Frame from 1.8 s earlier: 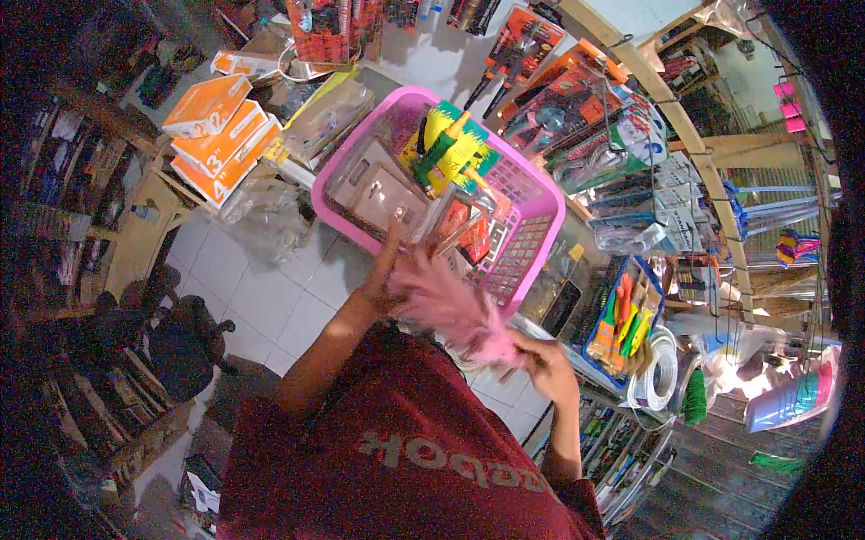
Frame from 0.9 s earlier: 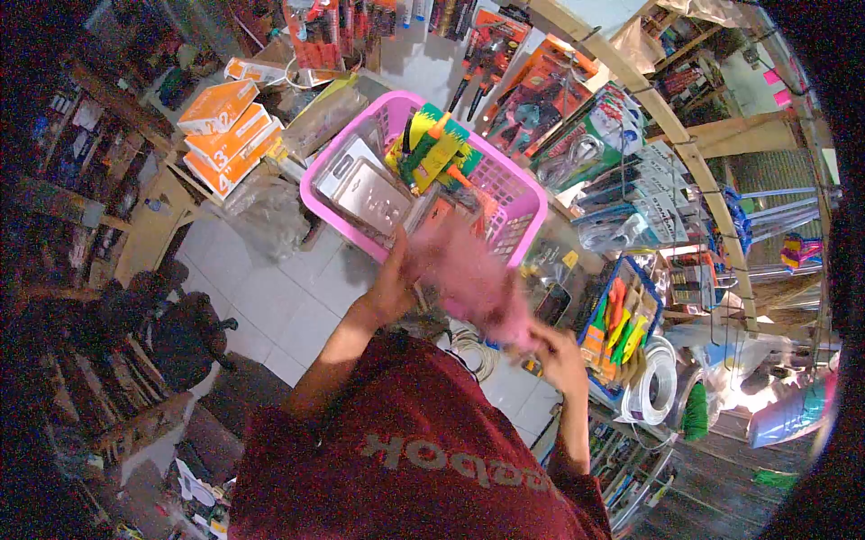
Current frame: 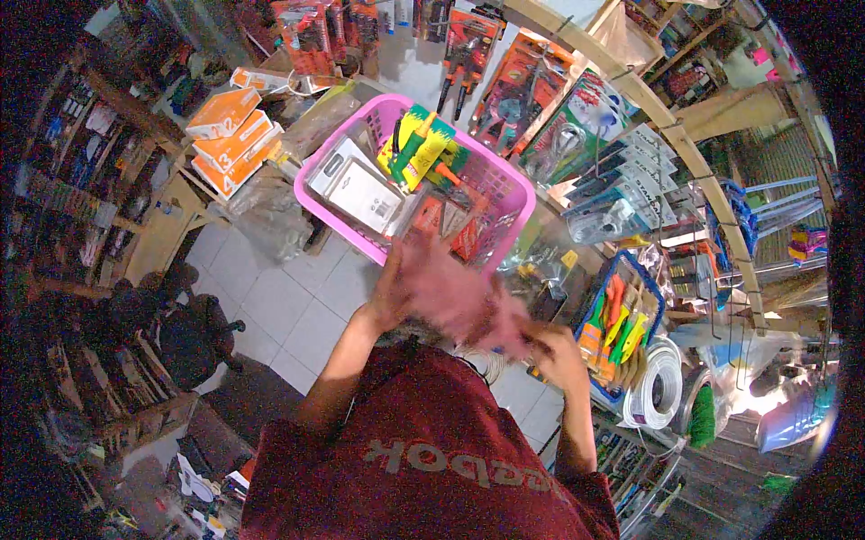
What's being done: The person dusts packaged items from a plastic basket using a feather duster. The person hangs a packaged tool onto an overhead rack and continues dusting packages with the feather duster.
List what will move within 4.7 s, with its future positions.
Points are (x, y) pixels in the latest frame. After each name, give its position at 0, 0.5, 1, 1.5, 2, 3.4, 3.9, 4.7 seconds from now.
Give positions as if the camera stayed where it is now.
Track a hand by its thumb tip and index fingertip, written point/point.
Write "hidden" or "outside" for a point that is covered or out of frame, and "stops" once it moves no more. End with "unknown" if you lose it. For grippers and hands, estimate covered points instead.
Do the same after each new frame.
pink feather duster: (459, 300) (465, 292) (488, 266) (460, 295) (466, 280) (507, 250) (497, 236) (478, 287)
Makita blister package: (427, 252) (431, 251) (437, 262) (432, 260) (439, 254) (455, 248) (440, 229) (413, 216)
left hand: (391, 232)/(444, 241) (399, 239)/(447, 242) (387, 234)/(450, 246) (372, 231)/(442, 238) (428, 286)/(444, 261) (432, 319)/(440, 242) (413, 302)/(420, 234) (352, 242)/(395, 223)
right hand: (540, 343)/(531, 319) (535, 348)/(526, 330) (540, 333)/(536, 315) (529, 348)/(516, 323) (537, 344)/(528, 317) (529, 336)/(532, 315) (511, 317)/(515, 295) (533, 338)/(532, 318)

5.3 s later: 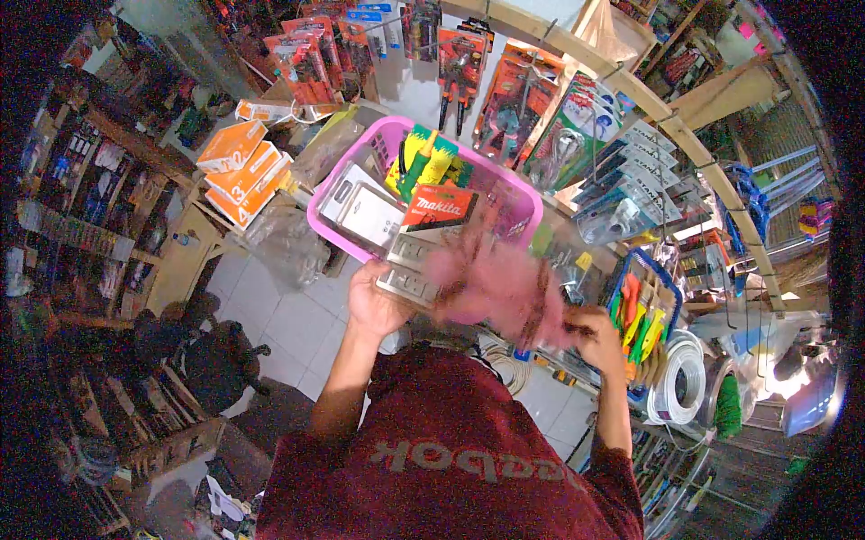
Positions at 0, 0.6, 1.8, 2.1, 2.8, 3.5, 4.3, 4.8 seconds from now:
pink feather duster: (499, 289) (499, 314) (459, 277) (452, 306) (513, 262) (541, 312) (570, 286) (585, 282)
Makita blister package: (428, 247) (439, 265) (370, 216) (375, 207) (409, 204) (505, 226) (541, 297) (564, 298)
left hand: (379, 263)/(408, 242) (378, 283)/(417, 261) (358, 256)/(398, 222) (355, 249)/(413, 211) (390, 236)/(436, 201) (483, 256)/(514, 229) (508, 306)/(539, 290) (538, 306)/(552, 288)
right hand: (565, 345)/(558, 324) (578, 338)/(568, 322) (484, 348)/(489, 333) (501, 363)/(495, 344) (524, 339)/(526, 337) (555, 366)/(557, 355) (584, 354)/(581, 341) (584, 359)/(585, 341)

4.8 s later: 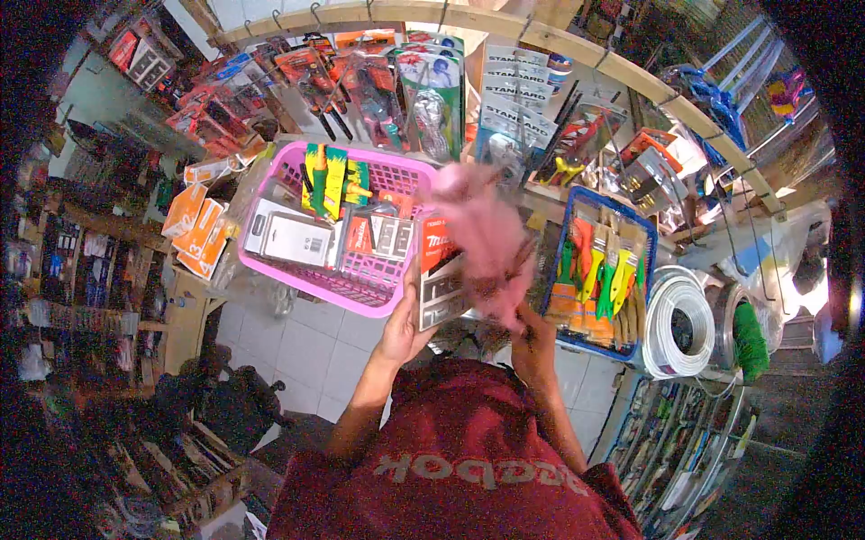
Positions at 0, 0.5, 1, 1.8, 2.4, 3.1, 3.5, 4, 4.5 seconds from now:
pink feather duster: (485, 243) (477, 265) (459, 288) (493, 293) (452, 366) (499, 277) (469, 322) (502, 272) (452, 345)
Makita blister package: (442, 267) (442, 273) (444, 269) (448, 311) (462, 301) (458, 312) (463, 302) (455, 306) (458, 293)
left hand: (404, 284)/(428, 260) (410, 289)/(439, 269) (400, 290)/(434, 268) (402, 298)/(436, 287) (404, 299)/(441, 297) (422, 301)/(458, 298) (403, 295)/(443, 287) (411, 296)/(450, 293) (396, 296)/(435, 289)
right hand: (508, 330)/(506, 309) (507, 335)/(505, 318) (510, 340)/(511, 332) (556, 343)/(550, 322) (530, 371)/(517, 351) (530, 350)/(532, 332) (529, 357)/(525, 341) (535, 338)/(536, 325) (520, 355)/(517, 340)

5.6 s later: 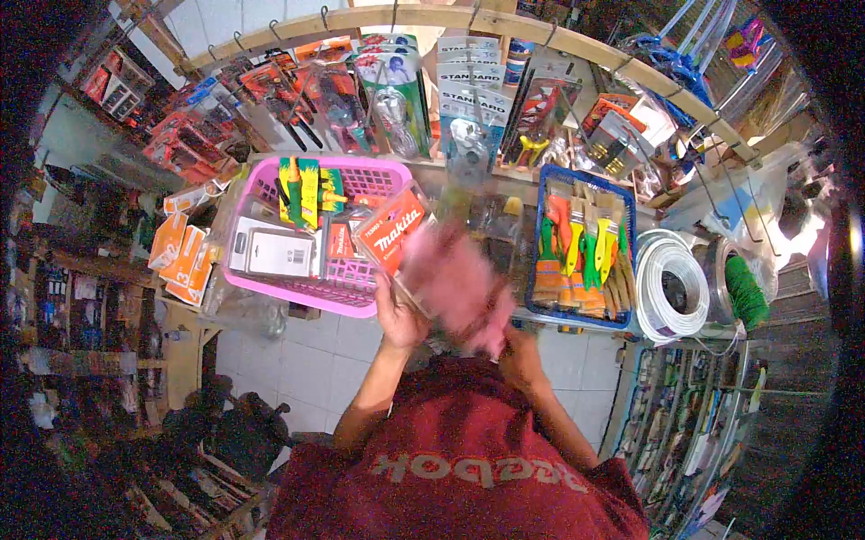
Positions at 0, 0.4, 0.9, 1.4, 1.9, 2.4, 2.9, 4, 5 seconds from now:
pink feather duster: (459, 286) (451, 292) (444, 314) (448, 306) (472, 283) (429, 299) (397, 310) (312, 300) (284, 294)
Makita blister package: (409, 250) (420, 255) (386, 253) (385, 249) (382, 247) (366, 239) (279, 250) (189, 275) hidden
left hand: (366, 273)/(415, 243) (373, 278)/(416, 248) (342, 278)/(389, 230) (346, 278)/(389, 235) (344, 271)/(388, 225) (352, 274)/(363, 239) (260, 286)/(287, 237) (173, 300)/(191, 261) (241, 298)/(271, 279)
right hand: (498, 342)/(495, 333) (493, 346)/(489, 334) (488, 360)/(484, 339) (495, 353)/(490, 338) (500, 341)/(497, 332) (482, 364)/(478, 353) (469, 335)/(461, 329) (360, 359)/(346, 337) (322, 365)/(321, 356)

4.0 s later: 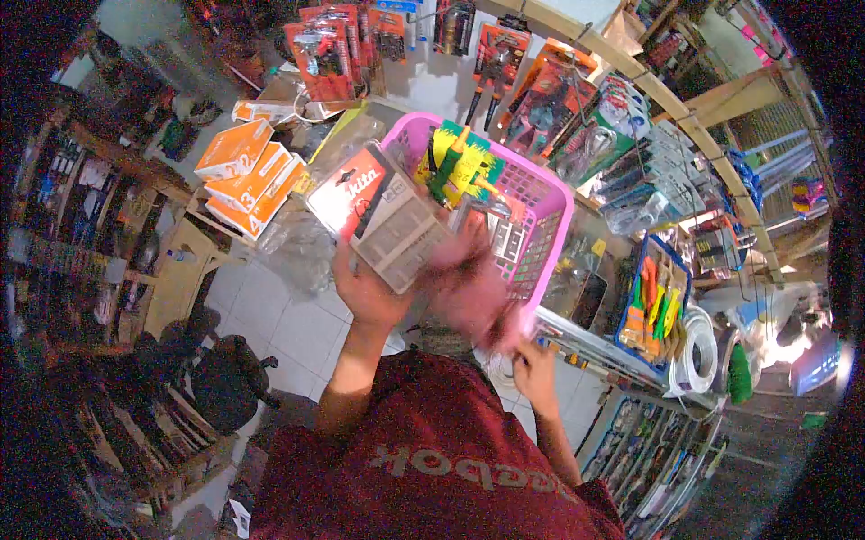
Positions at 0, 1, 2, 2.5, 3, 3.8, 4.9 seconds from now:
pink feather duster: (472, 289) (459, 277) (517, 253) (540, 249) (510, 271) (516, 297) (585, 268)
Makita blister package: (377, 219) hidden (468, 263) (499, 269) (538, 254) (541, 241) (544, 239)
left hand: (335, 244)/(381, 201) (414, 267)/(466, 259) (418, 261)/(469, 248) (455, 269)/(495, 257) (509, 280)/(536, 261) (504, 253)/(550, 232) (512, 247)/(528, 218)
right hand: (513, 360)/(507, 336) (487, 362)/(489, 352) (514, 350)/(517, 318) (522, 348)/(527, 319) (546, 350)/(543, 331) (548, 366)/(551, 340) (583, 344)/(582, 341)

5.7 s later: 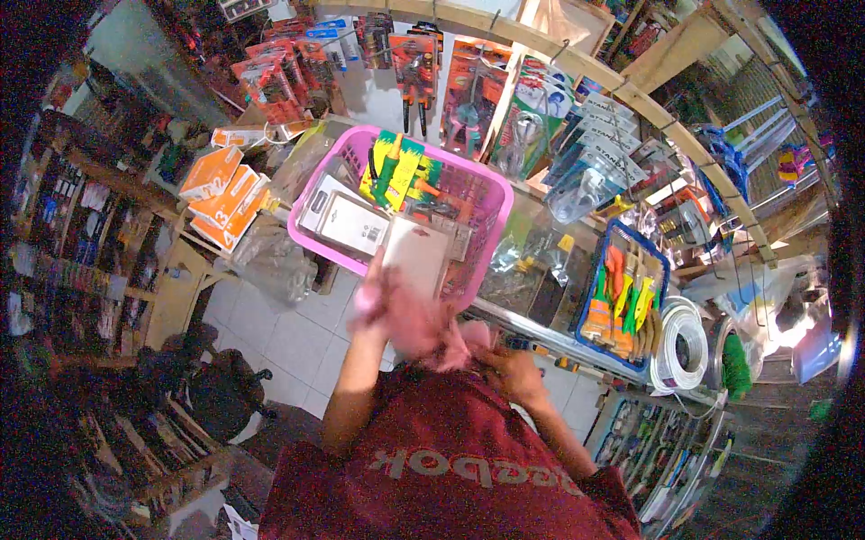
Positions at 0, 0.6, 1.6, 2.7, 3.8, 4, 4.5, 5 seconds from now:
pink feather duster: (418, 323) (416, 326) (459, 250) (420, 320) (434, 291) (436, 300) (436, 315) (430, 324)
Makita blister package: (412, 269) (413, 267) (407, 283) (414, 267) (413, 269) (412, 269) (383, 259) (362, 241)
left hand: (379, 262)/(400, 247) (375, 258)/(408, 246) (376, 264)/(407, 258) (367, 261)/(385, 248) (368, 251)/(401, 250) (368, 254)/(402, 251) (346, 255)/(372, 238) (339, 269)/(350, 229)
right hand: (487, 367)/(479, 352) (487, 347)/(473, 335) (504, 324)/(495, 307) (508, 357)/(496, 339) (508, 349)/(494, 326) (512, 346)/(497, 321) (510, 355)/(498, 337) (502, 365)/(493, 350)

